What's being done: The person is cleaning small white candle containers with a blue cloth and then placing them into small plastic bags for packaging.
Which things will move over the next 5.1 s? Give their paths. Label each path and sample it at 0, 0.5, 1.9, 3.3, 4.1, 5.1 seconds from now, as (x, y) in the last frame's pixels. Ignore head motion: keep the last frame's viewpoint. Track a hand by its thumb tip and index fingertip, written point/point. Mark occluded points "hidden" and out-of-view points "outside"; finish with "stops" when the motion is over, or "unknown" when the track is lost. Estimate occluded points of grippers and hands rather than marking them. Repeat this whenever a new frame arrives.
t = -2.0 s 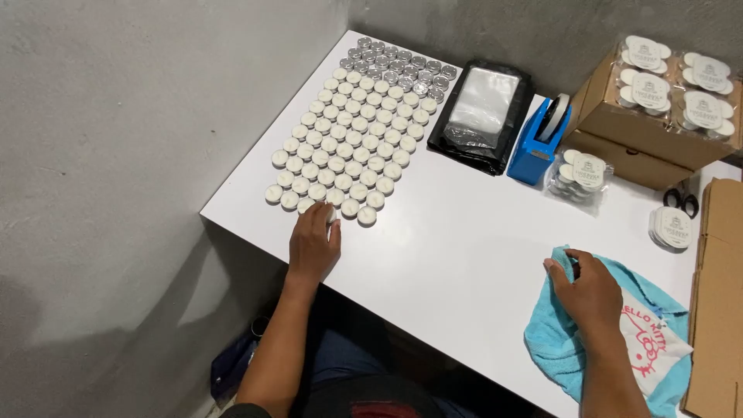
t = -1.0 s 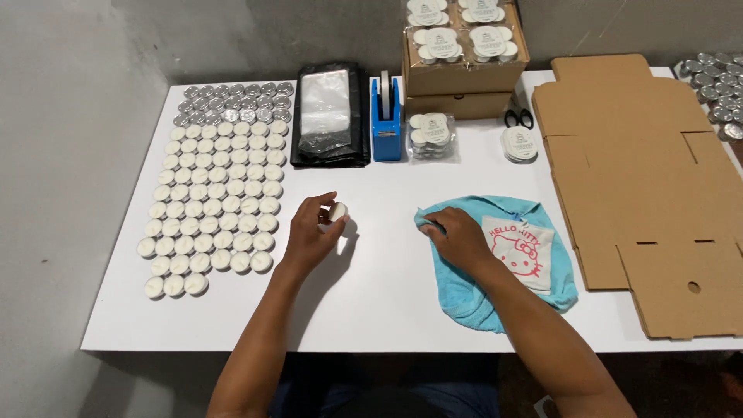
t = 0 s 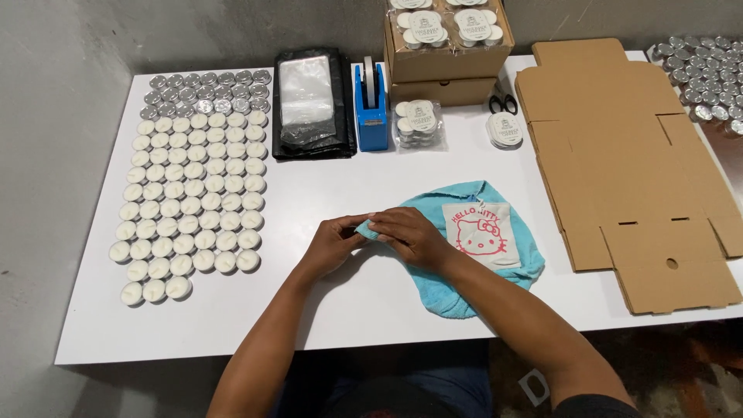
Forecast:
white tealight candle: (366, 220) (368, 224) (374, 228) (375, 235) (377, 230) (390, 172)
blue Hello Kitty cloth: (463, 245) (463, 247) (465, 248) (466, 246) (468, 250) (494, 238)
left hand: (374, 236)/(374, 215) (366, 225)/(366, 210) (371, 230)/(371, 212) (376, 239)/(374, 220) (383, 234)/(375, 218) (368, 198)/(360, 174)
right hand: (377, 236)/(369, 227) (381, 229)/(375, 223) (386, 228)/(379, 222) (386, 226)/(379, 219) (388, 241)/(385, 240) (425, 200)/(427, 199)

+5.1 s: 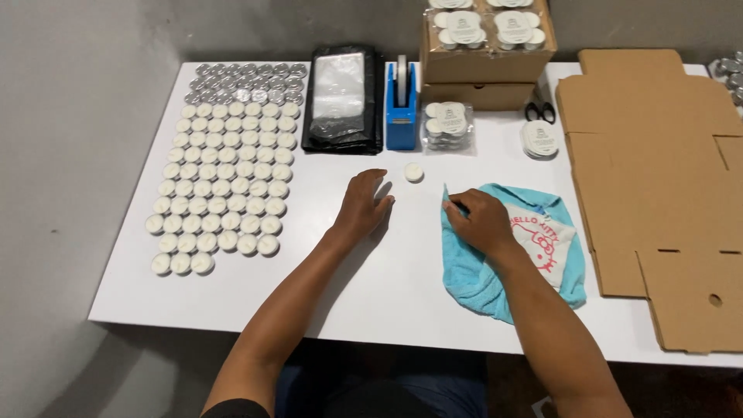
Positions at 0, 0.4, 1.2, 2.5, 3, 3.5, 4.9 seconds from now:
white tealight candle: (202, 262) (202, 262) (195, 265) (308, 181) (382, 193) (403, 213) (401, 210)
blue Hello Kitty cloth: (515, 250) (510, 249) (507, 253) (514, 250) (512, 250) (500, 248) (489, 252)
left hand: (389, 197)/(383, 171) (338, 203)/(328, 176) (210, 270)/(189, 254) (313, 188)/(304, 165) (385, 201)/(385, 180) (407, 222)/(406, 202) (402, 209)/(401, 203)
right hand: (446, 204)/(449, 202) (445, 204)/(446, 201) (445, 208)/(446, 204) (442, 206)/(444, 202) (438, 205)/(435, 202) (419, 214)/(414, 206) (414, 218)/(412, 205)

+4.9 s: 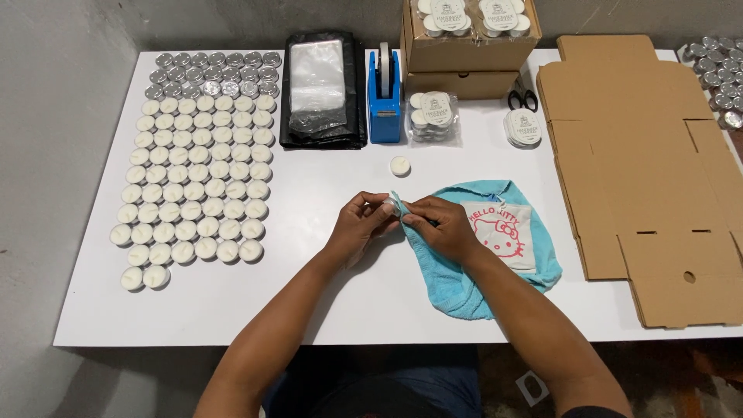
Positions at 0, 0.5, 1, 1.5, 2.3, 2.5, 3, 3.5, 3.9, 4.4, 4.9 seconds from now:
white tealight candle: (390, 207) (393, 210) (398, 219) (396, 211) (394, 208) (395, 211) (400, 220) (393, 210) (394, 213) (400, 224) (396, 210)
left hand: (391, 206)/(389, 198) (400, 207)/(394, 202) (405, 222)/(403, 209) (391, 208)/(396, 196) (396, 209)/(390, 202) (402, 212)/(396, 201) (407, 222)/(404, 203) (387, 207)/(390, 196) (398, 213)/(393, 203) (406, 223)/(405, 212) (394, 216)/(388, 189)

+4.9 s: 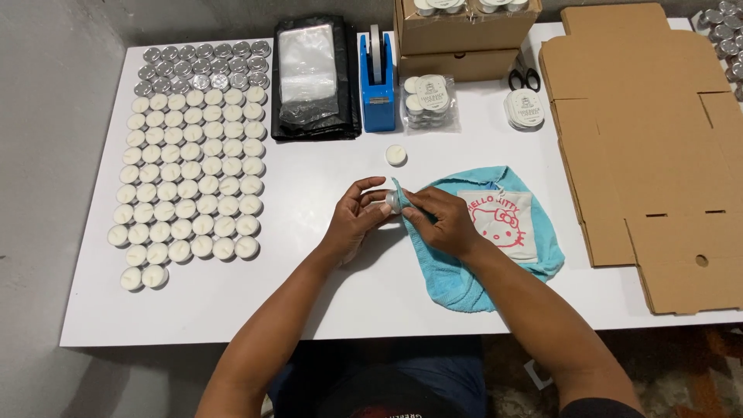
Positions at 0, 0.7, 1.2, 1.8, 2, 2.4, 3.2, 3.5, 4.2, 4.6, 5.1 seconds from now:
white tealight candle: (392, 202) (372, 156) stops
white tealight candle: (154, 276) (154, 276) (154, 276) (154, 276) (154, 276) (150, 276) (159, 275) (167, 256) (286, 175) (351, 180) (381, 195)
left hand: (389, 209)/(382, 181) (376, 164)/(367, 141) (358, 182)/(352, 156) (272, 229)/(260, 211) (208, 252)/(197, 240) (164, 282)/(142, 268) (170, 279)/(143, 263) (179, 262)/(149, 247) (292, 186)/(279, 162) (355, 191)/(350, 167) (378, 204)/(376, 182)
right hand: (404, 207)/(400, 196) (412, 200)/(409, 193) (410, 200)/(407, 193) (410, 201)/(408, 195) (409, 200)/(406, 195) (408, 204)/(407, 194) (408, 204)/(407, 193) (408, 200)/(406, 193) (412, 191)/(407, 184) (413, 189)/(406, 182) (406, 188)/(401, 177)

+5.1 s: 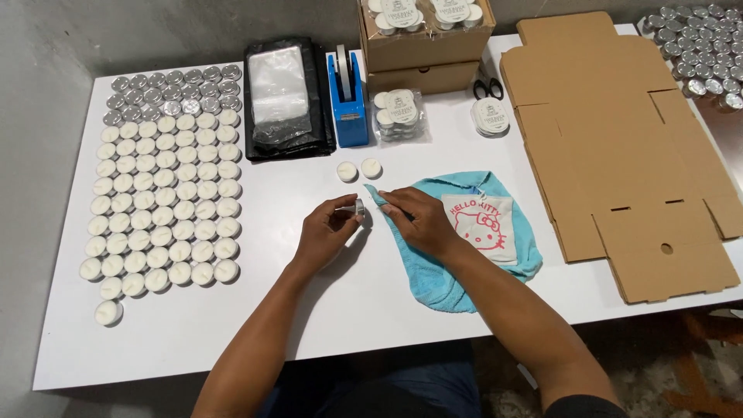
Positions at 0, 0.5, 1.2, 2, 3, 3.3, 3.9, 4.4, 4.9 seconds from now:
white tealight candle: (360, 210) (363, 215) (368, 222) (364, 215) (368, 220) (364, 217) (364, 218) (370, 228) (365, 217)
left hand: (357, 220)/(354, 198) (366, 226)/(367, 208) (363, 225)/(356, 201) (367, 217)/(363, 207) (359, 218)/(362, 206) (358, 215)/(357, 207) (369, 221)/(364, 210) (373, 229)/(371, 211) (358, 217)/(358, 203)
right hand: (382, 203)/(377, 193) (371, 222)/(361, 213) (382, 210)/(369, 206) (373, 222)/(370, 211) (376, 217)/(369, 214) (374, 222)/(367, 215) (371, 225)/(366, 212) (380, 216)/(368, 209) (375, 224)/(369, 213)

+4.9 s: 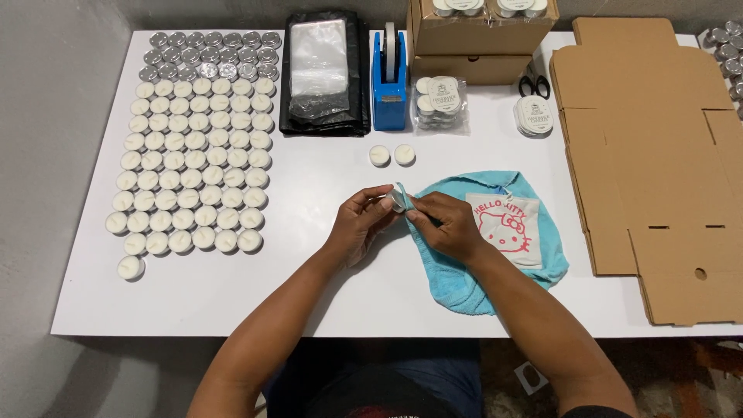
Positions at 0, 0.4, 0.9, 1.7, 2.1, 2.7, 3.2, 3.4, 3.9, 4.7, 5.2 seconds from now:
white tealight candle: (396, 202) (395, 201) (402, 215) (352, 156) stops
white tealight candle: (131, 267) (131, 267) (131, 267) (131, 267) (131, 267) (131, 267) (131, 267) (131, 267) (128, 266) (153, 218) (291, 151)
left hand: (390, 201)/(391, 187) (397, 204)/(393, 191) (408, 218)/(406, 201) (354, 170)/(347, 146) (356, 166)/(349, 143) (353, 168)/(346, 143) (300, 178)/(293, 157) (247, 198)/(235, 183) (146, 266)/(113, 256) (165, 223)/(135, 208) (299, 161)/(283, 138)
right hand: (408, 210)/(404, 198) (407, 210)/(405, 199) (413, 206)/(405, 194) (427, 190)/(421, 183) (427, 189)/(420, 184) (427, 188)/(420, 182) (428, 190)/(420, 184) (426, 194)/(421, 184) (425, 194)/(422, 186) (423, 192)/(417, 186) (424, 190)/(416, 184)

